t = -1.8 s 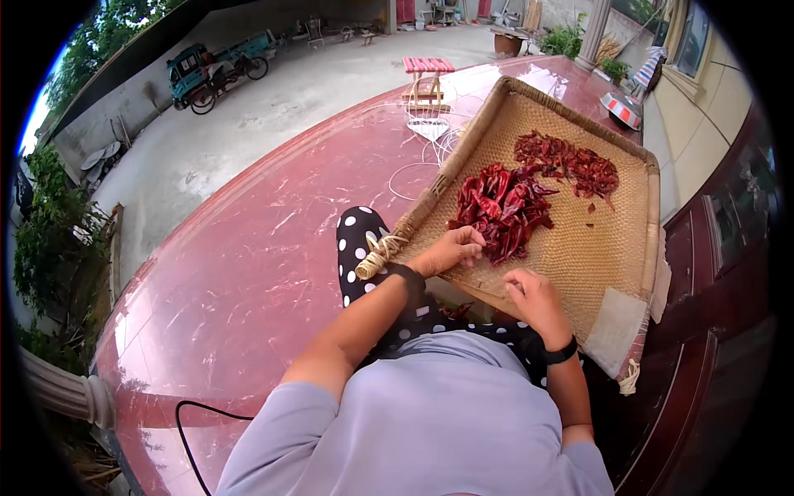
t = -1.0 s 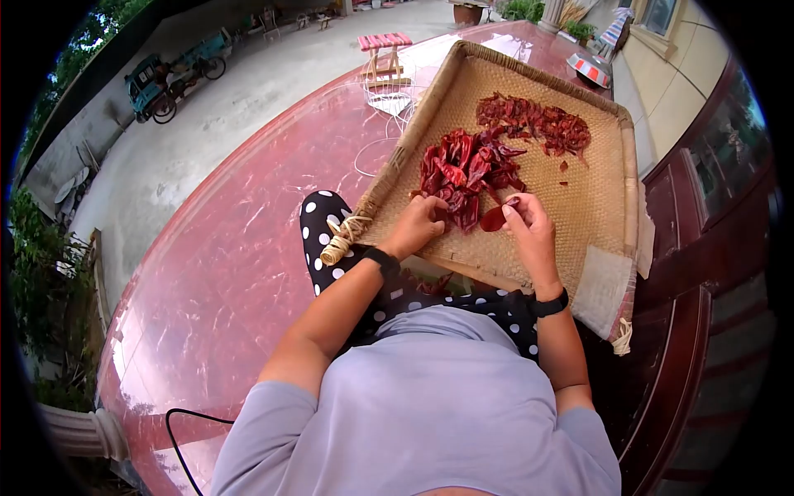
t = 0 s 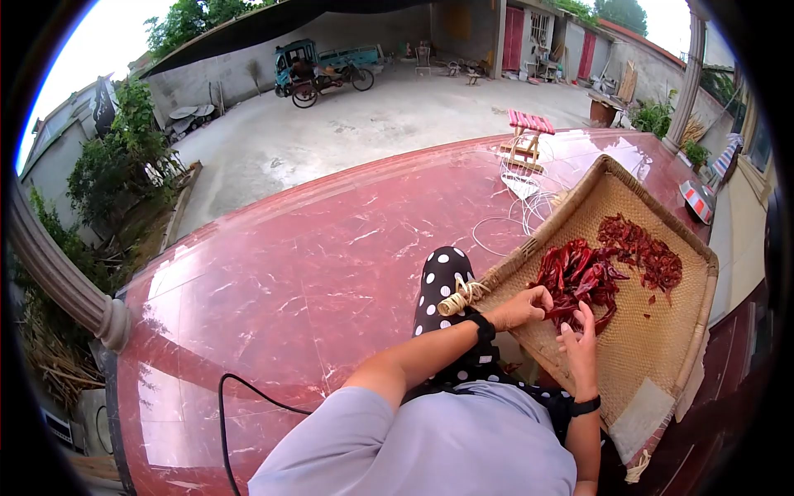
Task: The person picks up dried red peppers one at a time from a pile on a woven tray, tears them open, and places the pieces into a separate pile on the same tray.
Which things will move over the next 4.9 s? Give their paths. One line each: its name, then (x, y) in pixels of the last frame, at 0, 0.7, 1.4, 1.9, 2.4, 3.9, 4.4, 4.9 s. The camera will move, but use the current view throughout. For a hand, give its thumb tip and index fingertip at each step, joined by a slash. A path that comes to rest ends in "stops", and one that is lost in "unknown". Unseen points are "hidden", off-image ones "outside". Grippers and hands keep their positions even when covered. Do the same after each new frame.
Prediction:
dried red pepper: (561, 312) (532, 375) hidden hidden hidden hidden hidden hidden
dried red pepper: hidden hidden (578, 327) (581, 321) (537, 375) hidden hidden hidden
left hand: (541, 318)/(549, 308) (549, 322)/(558, 306) (548, 326)/(556, 314) (548, 320)/(552, 304) (550, 316)/(548, 300) (543, 314)/(545, 307) (550, 307)/(547, 291) (551, 304)/(549, 290)
right hand: (567, 325)/(578, 306) (543, 379)/(544, 367) (575, 340)/(583, 319) (580, 331)/(585, 324) (541, 375)/(541, 368) (568, 338)/(582, 321) (559, 331)/(582, 312) (568, 340)/(578, 325)

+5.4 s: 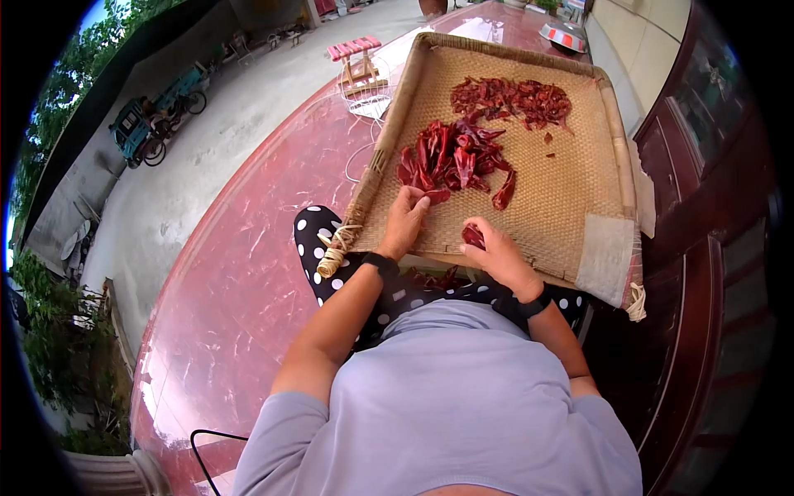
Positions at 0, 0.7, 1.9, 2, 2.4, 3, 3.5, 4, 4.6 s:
dried red pepper: (473, 236) (459, 250) hidden hidden hidden hidden hidden hidden hidden
dried red pepper: (434, 196) (412, 198) (457, 227) (465, 224) (449, 278) (449, 278) (449, 278) (449, 278) hidden
curved dried red pepper: (505, 190) (505, 190) (505, 190) (505, 190) (505, 190) (503, 188) (508, 183) (488, 225) (447, 278)
dried red pepper: hidden hidden hidden hidden hidden hidden hidden (423, 184) (441, 194)
left hand: (428, 198)/(428, 198) (425, 197)/(419, 196) (453, 231)/(454, 227) (452, 230)/(452, 228) (437, 211)/(436, 201) (431, 212)/(428, 184) (429, 208)/(423, 182) (420, 192)/(413, 191) (427, 207)/(430, 201)
right hand: (463, 249)/(468, 226) (465, 257)/(468, 242) (465, 234)/(467, 221) (470, 229)/(472, 220) (462, 247)/(463, 233) (498, 197)/(504, 183) (515, 189)/(514, 175) (488, 206)/(486, 197) (462, 275)/(455, 268)

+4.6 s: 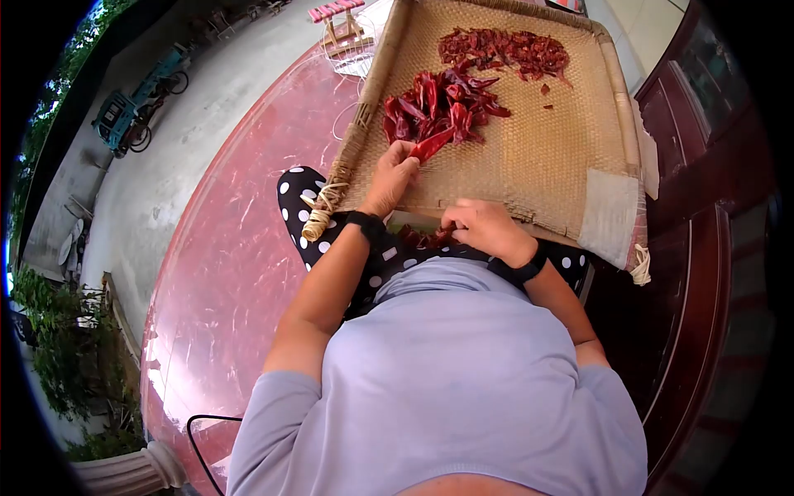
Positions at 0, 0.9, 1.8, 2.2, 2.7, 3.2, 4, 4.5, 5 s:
dried red pepper: (432, 145) (442, 215) hidden hidden hidden hidden hidden hidden hidden
dried red pepper: hidden hidden hidden (411, 145) (451, 177) (450, 228) hidden hidden hidden
small dried red pepper: hidden hidden hidden hidden hidden (453, 170) (459, 176) (445, 228) hidden
left hand: (416, 160)/(420, 153) (407, 156)/(403, 144) (420, 157)/(412, 148) (418, 153)/(402, 132) (438, 180)/(456, 168) (446, 179)/(450, 165) (452, 177)/(456, 176) (431, 165)/(431, 144) (433, 167)/(431, 159)
right hand: (457, 232)/(449, 224) (464, 193)/(461, 193) (447, 233)/(442, 223) (447, 224)/(442, 214) (468, 173)/(468, 158) (457, 218)/(454, 209) (471, 183)/(476, 166) (452, 228)/(448, 216) (469, 195)/(465, 178)

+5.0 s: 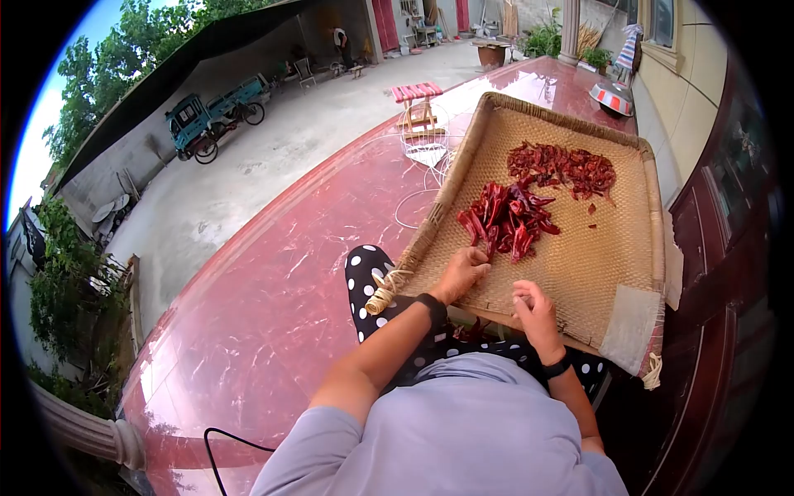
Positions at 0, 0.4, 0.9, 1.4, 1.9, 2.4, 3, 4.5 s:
small dried red pepper: hidden (487, 256) (510, 285) (480, 331) hidden hidden hidden hidden
dried red pepper: (521, 243) (521, 243) (521, 243) (521, 243) (525, 258) (515, 300) hidden hidden
small dried red pepper: hidden hidden hidden hidden hidden (499, 258) (507, 283) hidden
left hand: (488, 272)/(487, 264) (491, 267)/(490, 263) (494, 283)/(498, 279) (486, 265)/(489, 262) (486, 279)/(502, 266) (489, 271)/(491, 259) (494, 287)/(497, 276) (475, 258)/(472, 247)
right hand: (515, 302)/(514, 287) (522, 296)/(522, 281) (522, 288)/(521, 280) (493, 335)/(491, 325) (533, 258)/(530, 241) (524, 302)/(529, 295) (517, 295)/(524, 277) (506, 314)/(504, 309)

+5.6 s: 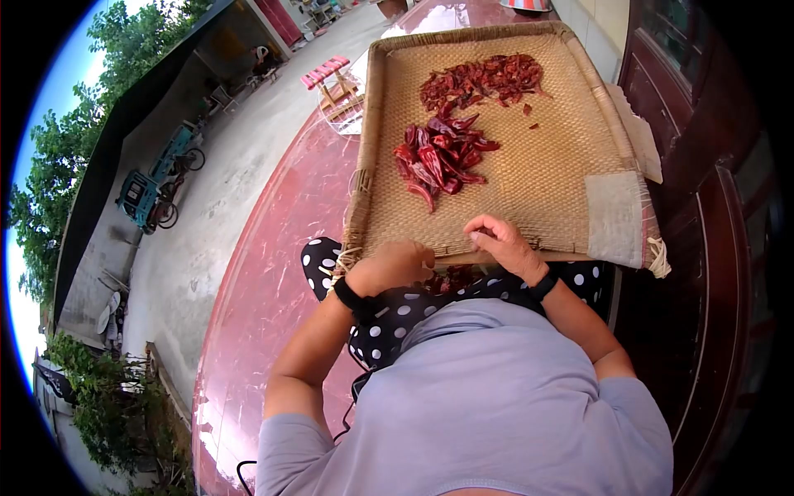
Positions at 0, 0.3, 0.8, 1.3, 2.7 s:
dried red pepper: (422, 196) (423, 196) (461, 222) (449, 267) hidden
left hand: (425, 274)/(427, 271) (420, 210)/(432, 200) (450, 212)/(453, 212) (438, 252)/(446, 251) (452, 216)/(456, 222)

